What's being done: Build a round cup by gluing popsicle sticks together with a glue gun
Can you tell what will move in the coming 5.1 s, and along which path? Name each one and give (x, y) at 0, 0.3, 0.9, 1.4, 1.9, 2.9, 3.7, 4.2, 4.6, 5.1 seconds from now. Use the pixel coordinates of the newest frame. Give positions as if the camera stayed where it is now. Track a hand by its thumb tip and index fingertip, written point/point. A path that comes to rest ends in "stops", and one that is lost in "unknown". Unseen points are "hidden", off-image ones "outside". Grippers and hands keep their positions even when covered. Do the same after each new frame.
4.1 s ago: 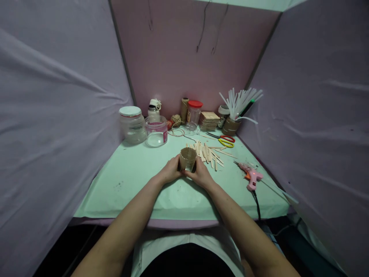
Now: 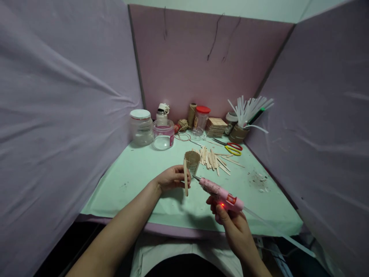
pink glue gun: (223, 196) (214, 198) (215, 197) (214, 197) (213, 197) (212, 200) (214, 203) (244, 189) (259, 182) (256, 187)
wooden popsicle stick: (186, 178) (185, 175) (188, 180) (189, 180) (189, 181) (188, 175) (186, 173) (185, 172) (187, 174) (196, 183)
left hand: (188, 177)/(188, 176) (187, 173)/(186, 172) (190, 179)/(191, 177) (191, 180)/(191, 177) (191, 181)/(192, 177) (190, 175)/(189, 173) (189, 172)/(187, 170) (188, 171)/(187, 170) (189, 173)/(188, 172) (198, 186)/(196, 182)
right hand: (217, 205)/(209, 201) (210, 205)/(204, 198) (210, 203)/(204, 198) (209, 202)/(203, 198) (209, 203)/(204, 199) (208, 207)/(204, 194) (210, 212)/(206, 193) (240, 192)/(235, 195) (255, 181)/(256, 190) (219, 178)/(218, 177)

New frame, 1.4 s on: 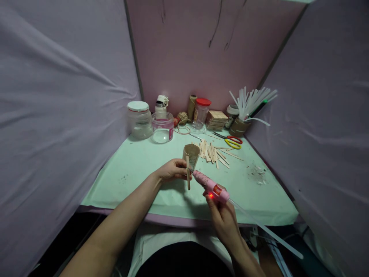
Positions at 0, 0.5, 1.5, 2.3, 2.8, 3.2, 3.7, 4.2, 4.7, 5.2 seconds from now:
pink glue gun: (212, 189) (212, 189) (211, 191) (212, 195) (242, 181) (257, 174) (254, 179) stops
wooden popsicle stick: (188, 172) (188, 173) (187, 167) (184, 165) (184, 164) (186, 167) (195, 176) (198, 176) (191, 166) (189, 165)
left hand: (190, 173)/(190, 170) (190, 173)/(191, 170) (189, 168)/(188, 165) (188, 165)/(186, 163) (187, 164)/(186, 163) (188, 166)/(187, 165) (197, 178)/(195, 175) (198, 177)/(198, 174) (178, 153)/(183, 147) (182, 159)/(191, 153)
right hand: (208, 194)/(202, 190) (208, 195)/(203, 191) (206, 198)/(203, 186) (208, 203)/(204, 185) (238, 184)/(233, 187) (253, 174)/(254, 182) (218, 171)/(218, 170) (199, 166)/(198, 169) (195, 159)/(193, 161) (192, 159)/(190, 161)

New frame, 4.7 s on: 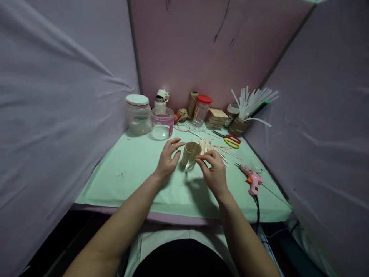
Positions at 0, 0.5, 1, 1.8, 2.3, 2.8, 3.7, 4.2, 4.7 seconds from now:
left hand: (179, 151)/(185, 144) (183, 157)/(193, 151) (182, 157)/(192, 150) (187, 160)/(193, 149) (186, 159)/(193, 148) (186, 159)/(193, 149) (187, 160)/(185, 138) (188, 165)/(191, 148) (188, 164)/(191, 151)
right hand: (197, 157)/(195, 159) (193, 157)/(191, 159) (192, 158)/(191, 159) (195, 157)/(191, 153) (194, 156)/(191, 152) (193, 156)/(189, 151) (197, 161)/(208, 146) (188, 167)/(193, 155) (189, 166)/(194, 157)

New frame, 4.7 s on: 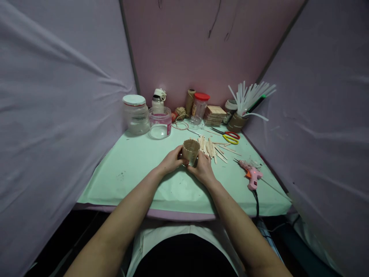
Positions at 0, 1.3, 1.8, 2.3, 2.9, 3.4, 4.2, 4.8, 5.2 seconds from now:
wooden popsicle stick: hidden hidden hidden hidden (213, 150) (218, 138) (184, 162) (179, 154) (176, 154)
left hand: (186, 162)/(189, 148) (188, 162)/(188, 146) (185, 151)/(180, 138) (177, 146)/(175, 139) (178, 149)/(179, 145) (177, 150)/(179, 149) (183, 154)/(184, 154) (176, 147)/(176, 146) (174, 146)/(178, 143)
right hand: (188, 164)/(192, 155) (191, 165)/(198, 150) (215, 147)/(214, 150) (218, 146)/(216, 148) (215, 150)/(213, 153) (221, 147)/(218, 151) (198, 167)/(193, 165) (206, 179)/(204, 184) (242, 179)/(245, 179)

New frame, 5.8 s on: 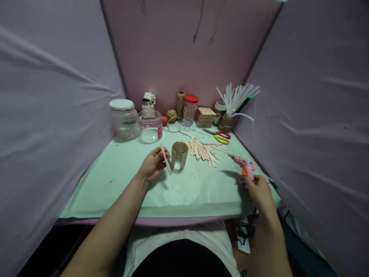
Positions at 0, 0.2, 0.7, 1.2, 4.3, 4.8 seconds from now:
pink glue gun: (246, 165) (247, 165) (209, 184) (196, 187) hidden (223, 177)
wooden popsicle stick: (166, 160) (166, 160) (171, 170) (173, 173) (168, 164) (165, 159)
left hand: (164, 152)/(165, 151) (164, 152)/(165, 151) (171, 161)/(171, 161) (172, 168)/(173, 165) (166, 158)/(165, 157) (162, 153)/(162, 152)
right hand: (241, 175)/(245, 177) (238, 174)/(239, 175) (203, 193)/(196, 190) (194, 194)/(190, 188) unknown

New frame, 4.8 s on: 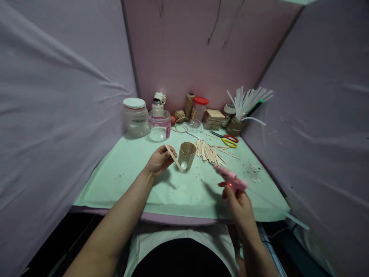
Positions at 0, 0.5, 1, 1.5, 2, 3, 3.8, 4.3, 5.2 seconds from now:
pink glue gun: (232, 179) (258, 174) (248, 177) stops
wooden popsicle stick: (174, 158) (176, 159) (183, 166) (187, 161) (195, 160) (189, 165) stops
left hand: (171, 151)/(171, 151) (174, 153)/(172, 152) (184, 162)/(182, 160) (187, 164)/(188, 164) (176, 154)/(174, 142) (186, 154)/(190, 153) stops
right hand: (226, 185)/(222, 184) (250, 175)/(251, 177) (243, 172)/(243, 172) (186, 159)/(189, 163) (202, 156)/(201, 159) (192, 162)/(191, 162) stops

